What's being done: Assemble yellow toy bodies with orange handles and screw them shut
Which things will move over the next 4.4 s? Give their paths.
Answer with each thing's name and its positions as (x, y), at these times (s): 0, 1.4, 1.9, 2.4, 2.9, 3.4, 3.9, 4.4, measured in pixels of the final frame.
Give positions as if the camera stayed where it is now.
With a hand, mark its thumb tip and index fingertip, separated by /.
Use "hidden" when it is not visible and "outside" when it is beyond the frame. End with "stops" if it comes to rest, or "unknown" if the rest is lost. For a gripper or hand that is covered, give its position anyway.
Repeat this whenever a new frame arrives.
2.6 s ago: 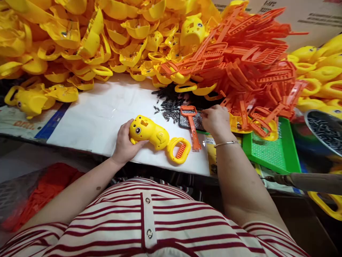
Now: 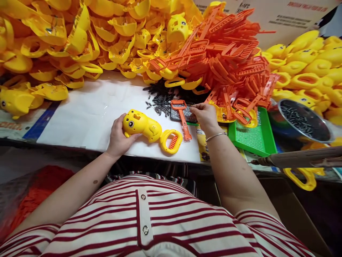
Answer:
assembled yellow animal toy: (150, 129) (154, 130) (158, 131) stops
grey electric screwdriver: (305, 158) (305, 158) (341, 154) outside outside hidden hidden hidden
left hand: (139, 134)/(125, 114) (150, 129)/(144, 109) (171, 112)/(171, 110) (174, 113)/(172, 110) (177, 108)/(173, 108) (180, 151)/(191, 140) (179, 156)/(188, 127) (178, 156)/(189, 131)

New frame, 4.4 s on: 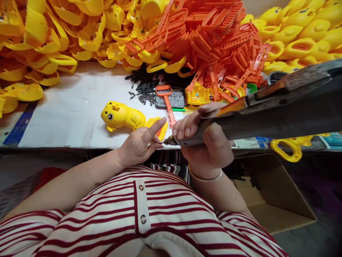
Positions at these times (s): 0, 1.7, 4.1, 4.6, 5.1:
assembled yellow animal toy: (133, 119) (132, 123) (142, 126) stops
grey electric screwdriver: hidden (238, 82) (222, 117) (211, 109) (202, 104)
left hand: (162, 144)/(166, 116) (160, 150)/(160, 128) (144, 136)/(144, 113) (139, 135)/(140, 115) (139, 135)/(141, 116)
right hand: (213, 123)/(203, 115) (188, 97)/(187, 105) (187, 119)/(188, 116) (154, 120)/(157, 122) (151, 118)/(159, 117)

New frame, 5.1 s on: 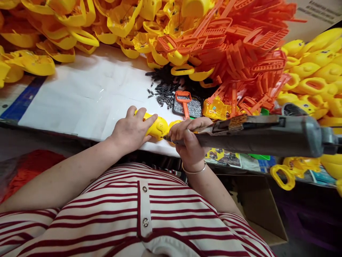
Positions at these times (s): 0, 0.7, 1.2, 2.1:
assembled yellow animal toy: (156, 127) (159, 134) (161, 139) (168, 138)
grey electric screwdriver: (259, 135) (249, 82) (256, 101) (260, 73)
left hand: (150, 137)/(156, 117) (157, 139)/(156, 121) (151, 140)/(138, 119) (158, 140)/(151, 119)
right hand: (184, 130)/(186, 127) (189, 95)/(190, 105) (198, 116)/(201, 116) (219, 76)/(211, 85)

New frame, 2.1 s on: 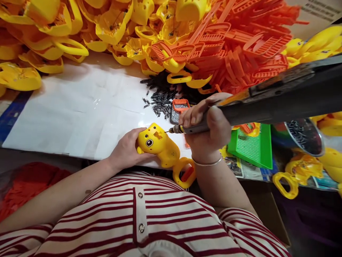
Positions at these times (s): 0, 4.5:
assembled yellow animal toy: (166, 150) (183, 138)
grey electric screwdriver: (267, 99) outside
left hand: (155, 153)/(147, 129) (160, 145)/(176, 121)
right hand: (219, 100)/(210, 103) (195, 164)/(200, 142)

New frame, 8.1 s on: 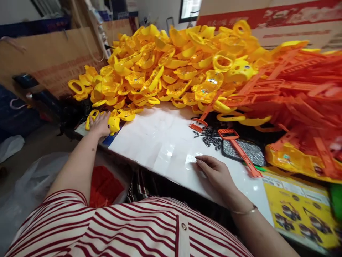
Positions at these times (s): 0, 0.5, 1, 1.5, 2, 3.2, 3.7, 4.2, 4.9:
yellow toy half shell: (106, 123) (102, 124) (135, 141) (188, 167) (186, 166) (190, 166) (186, 166) stops
small black pin: hidden hidden hidden hidden hidden (221, 136) (198, 150) (214, 148) (197, 147)
small black pin: hidden hidden hidden hidden hidden hidden (182, 145) (201, 166) (204, 171)
right hand: (196, 160)/(195, 159) (193, 159)/(189, 159) (190, 162)/(186, 154) (197, 180)/(192, 177) (215, 134)/(209, 136) (214, 134)/(223, 142) (196, 155)/(189, 157) (215, 153)/(213, 147) (200, 144)/(198, 141)

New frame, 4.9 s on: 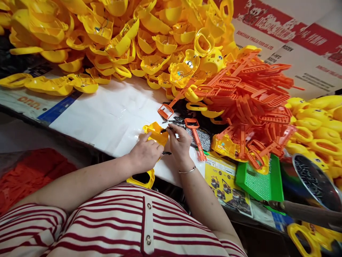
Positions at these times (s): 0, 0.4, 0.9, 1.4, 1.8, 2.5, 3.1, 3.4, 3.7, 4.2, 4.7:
orange plastic handle: (196, 137) (196, 137) (196, 137) (196, 137) (196, 137) (196, 137) (194, 130) (199, 129) (213, 130) (195, 139) (165, 157)
small black pin: (164, 131) (164, 132) (164, 133) (162, 131) (162, 129) (161, 127) (157, 125) stops
small black pin: (166, 153) (166, 154) (165, 154) (153, 125) (154, 125) (156, 126) (149, 123) stops
left hand: (161, 153)/(158, 152) (161, 153)/(157, 153) (162, 154)/(157, 153) (146, 122)/(151, 122) (149, 123)/(151, 124) (150, 123)/(152, 123) (150, 136)/(151, 119) (151, 133)/(150, 120) (152, 130)/(150, 117) (166, 150)/(168, 148) (149, 148)/(150, 148)
right hand: (168, 128)/(166, 124) (169, 129)/(166, 128) (165, 131)/(163, 131) (163, 130)/(160, 127) (162, 130)/(158, 126) (161, 128)/(157, 121) (188, 131)/(190, 127) (202, 135)/(197, 132) (210, 130)/(216, 122) (197, 139)/(199, 133) (174, 162)/(161, 154)

